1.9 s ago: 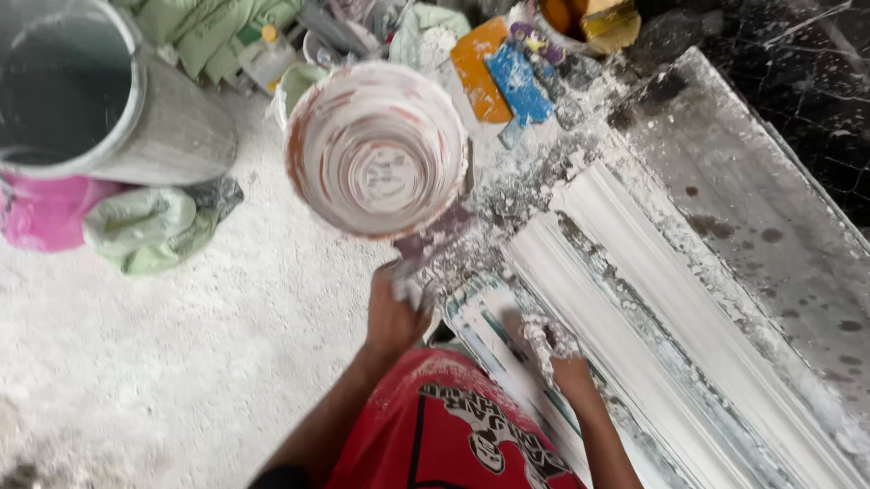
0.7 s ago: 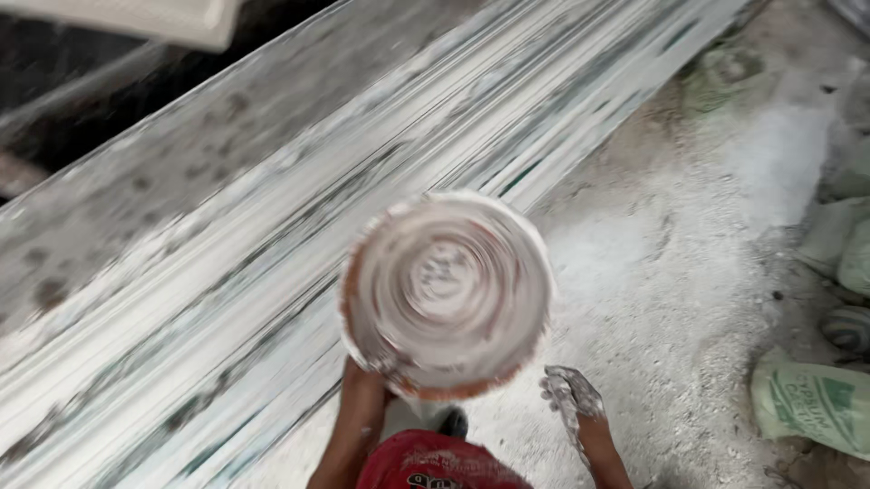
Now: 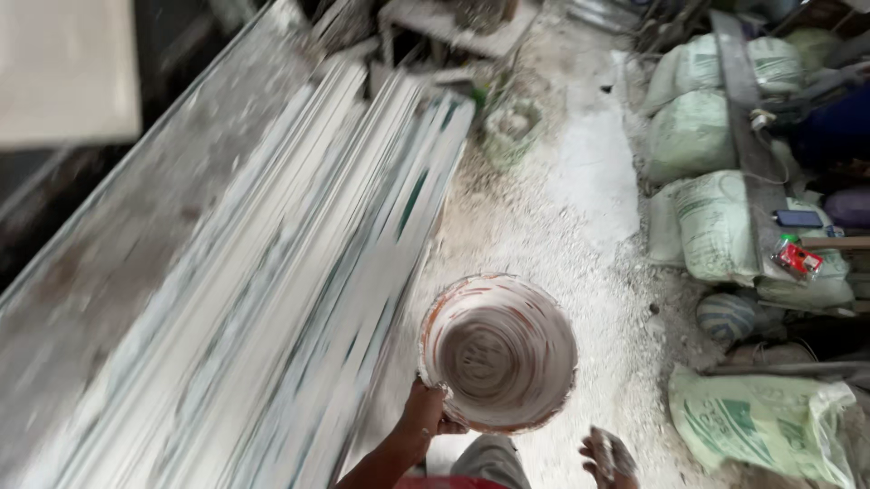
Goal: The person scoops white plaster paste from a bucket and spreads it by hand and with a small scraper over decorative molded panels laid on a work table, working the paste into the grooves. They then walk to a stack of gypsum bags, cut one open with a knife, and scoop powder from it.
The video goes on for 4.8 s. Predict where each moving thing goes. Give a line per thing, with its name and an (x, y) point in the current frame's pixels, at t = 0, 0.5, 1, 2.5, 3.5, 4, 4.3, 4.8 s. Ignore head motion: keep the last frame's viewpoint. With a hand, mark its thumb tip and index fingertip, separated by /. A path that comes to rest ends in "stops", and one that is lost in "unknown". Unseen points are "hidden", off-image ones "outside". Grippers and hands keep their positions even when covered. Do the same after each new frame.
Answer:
plaster-coated orange bucket: (498, 353) (570, 181) (612, 77) outside outside (553, 32) (548, 42) (547, 41)
left hand: (447, 382)/(450, 374) (525, 209)/(518, 210) (581, 106)/(584, 113) outside outside (558, 31)/(556, 40) (548, 41)/(542, 47) outside/(508, 3)
right hand: (591, 419)/(590, 421) (653, 248)/(648, 255) (699, 157)/(692, 166) outside outside (528, 0)/(525, 8) (515, 18)/(511, 20) outside/(502, 10)

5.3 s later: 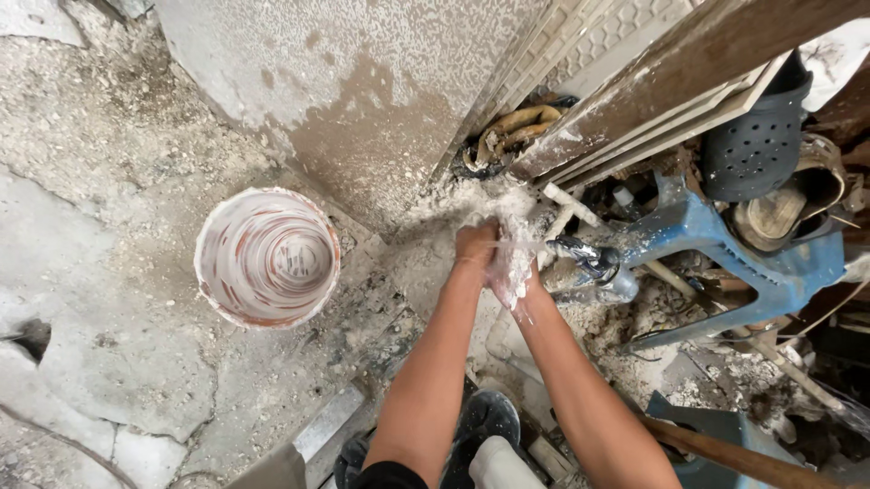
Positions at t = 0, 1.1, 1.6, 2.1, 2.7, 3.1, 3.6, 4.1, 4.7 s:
plaster-coated orange bucket: (268, 258) (268, 258) (268, 258) (268, 258) (268, 258) (268, 258) (268, 258) (268, 258) (293, 232)
left hand: (494, 214)/(494, 232) (462, 251)/(458, 233) (494, 257)/(500, 241) (488, 212)/(482, 206) (496, 214)/(490, 208) (475, 242)/(478, 224) (489, 238)/(480, 238) (376, 285)/(394, 279) (297, 299)/(256, 294)
right hand: (503, 217)/(485, 210) (441, 227)/(439, 243) (495, 185)/(461, 192) (500, 207)/(471, 206) (460, 250)/(470, 235) (462, 218)/(461, 233) (462, 238)/(454, 250) (447, 272)/(442, 270) (466, 259)/(461, 236)

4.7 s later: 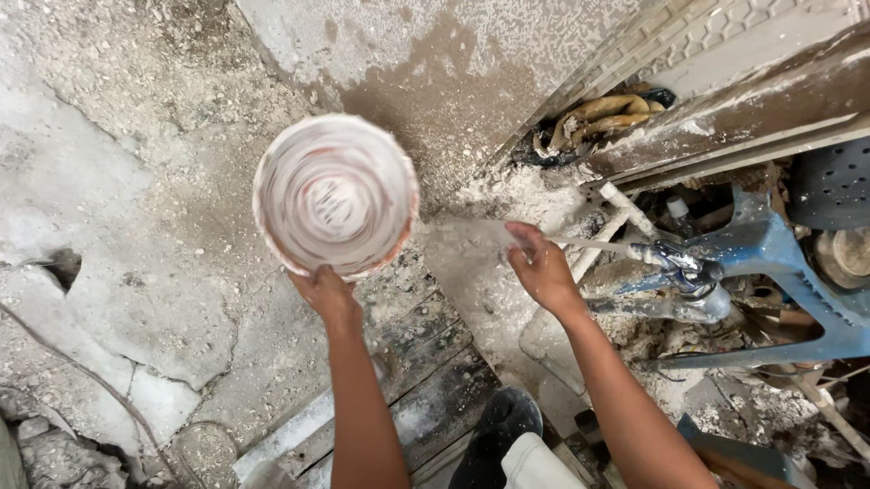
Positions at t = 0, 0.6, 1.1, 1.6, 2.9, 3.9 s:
plaster-coated orange bucket: (336, 197) (475, 244) (503, 254) (519, 255) (465, 235) hidden
left hand: (331, 266)/(289, 255) (393, 253)/(390, 223) (422, 256)/(419, 226) (435, 257)/(425, 231) (376, 254)/(373, 221) unknown
right hand: (510, 250)/(508, 226) (580, 296)/(569, 286) (720, 262)/(714, 256) (710, 263)/(680, 246) (747, 272)/(714, 292) (433, 453)/(379, 452)

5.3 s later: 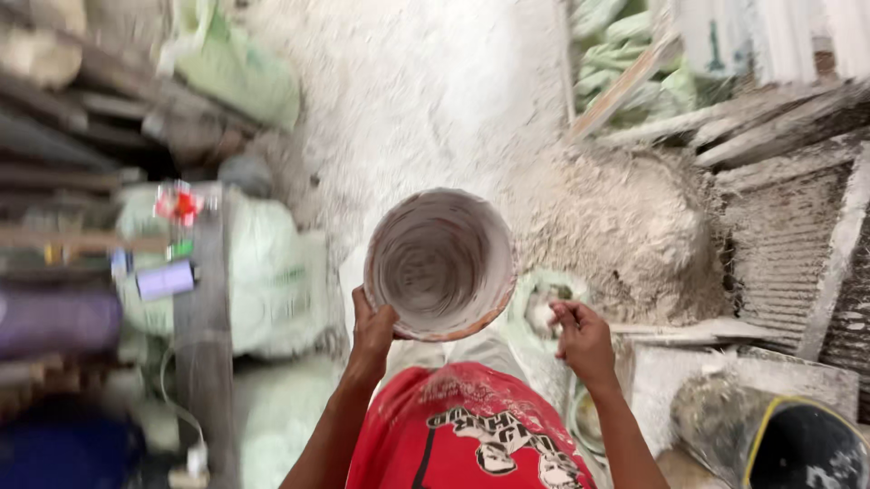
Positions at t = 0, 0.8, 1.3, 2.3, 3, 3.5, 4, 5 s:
plaster-coated orange bucket: (440, 265) outside outside outside outside outside outside outside
left hand: (392, 309)/(383, 286) outside outside outside outside outside outside outside
right hand: (566, 309)/(558, 311) outside outside outside outside outside outside outside

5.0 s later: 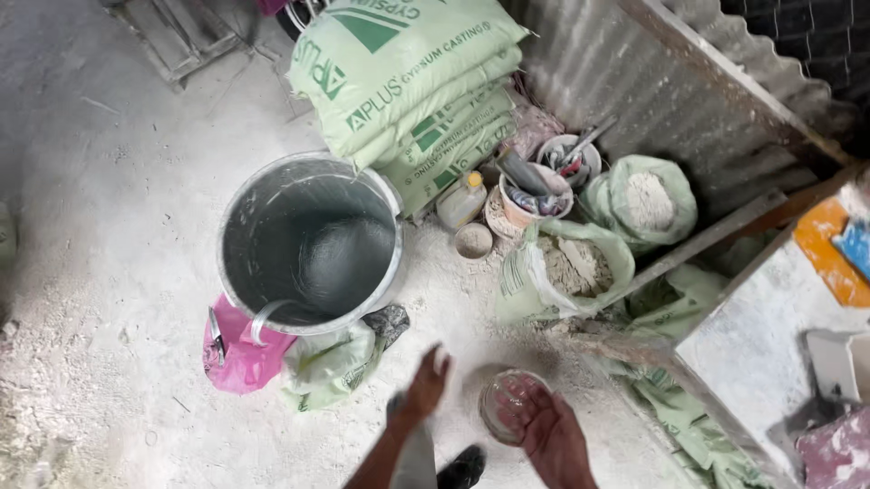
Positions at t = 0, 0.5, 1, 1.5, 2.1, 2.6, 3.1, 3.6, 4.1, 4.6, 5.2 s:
green gypsum casting bag: (405, 57) (405, 57) (399, 81) (413, 68) (419, 65) (463, 111) outside outside outside (345, 420) (361, 407)
left hand: (449, 352)/(439, 336) (304, 119)/(302, 113) (316, 72)/(308, 85) (353, 114)/(352, 130) (367, 104)/(366, 128) (385, 152)/(388, 170) (389, 415)/(402, 395) outside outside (295, 461)/(299, 444) (321, 450)/(332, 451)
right hand: (555, 396)/(531, 380) (389, 211)/(392, 221) (347, 145)/(352, 167) (454, 171)/(452, 188) (472, 149)/(467, 158) (596, 183)/(600, 193) outside outside outside (386, 378)/(399, 386) (388, 398)/(408, 379)

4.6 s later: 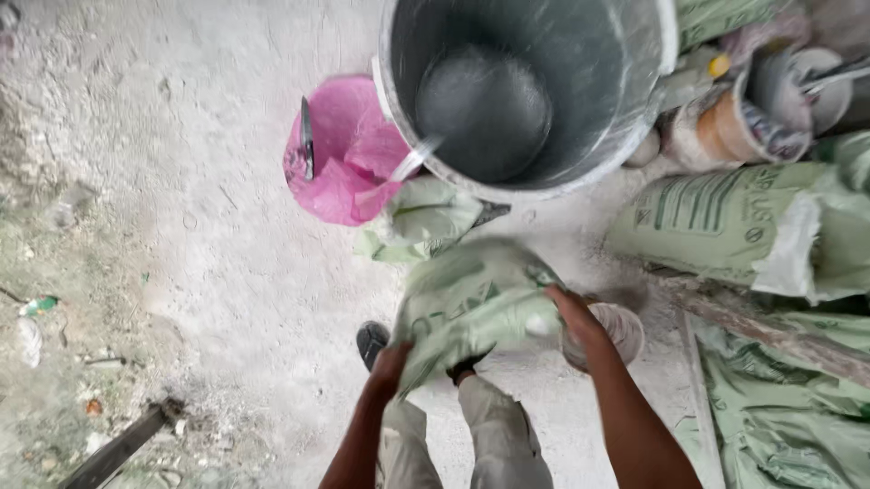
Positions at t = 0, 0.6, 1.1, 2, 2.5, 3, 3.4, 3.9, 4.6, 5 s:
green gypsum casting bag: (478, 307) (482, 287) (472, 289) (474, 292) (475, 276) (442, 252) (470, 286) stops
black-handled knife: (307, 137) (307, 137) (307, 137) (307, 137) (307, 137) (307, 137) (307, 137) (307, 137) (300, 140) (278, 193)
left hand: (421, 335)/(430, 318) (426, 321)/(428, 323) (415, 334)/(400, 348) (417, 322)/(407, 323) (412, 316)/(406, 316) (376, 290)/(373, 290) (436, 346)/(432, 344) (422, 342)/(422, 350) (315, 173)/(317, 163) (249, 211)/(234, 198)
right hand: (538, 277)/(532, 286) (518, 296)/(535, 279) (510, 305)/(517, 304) (506, 288)/(522, 296) unknown

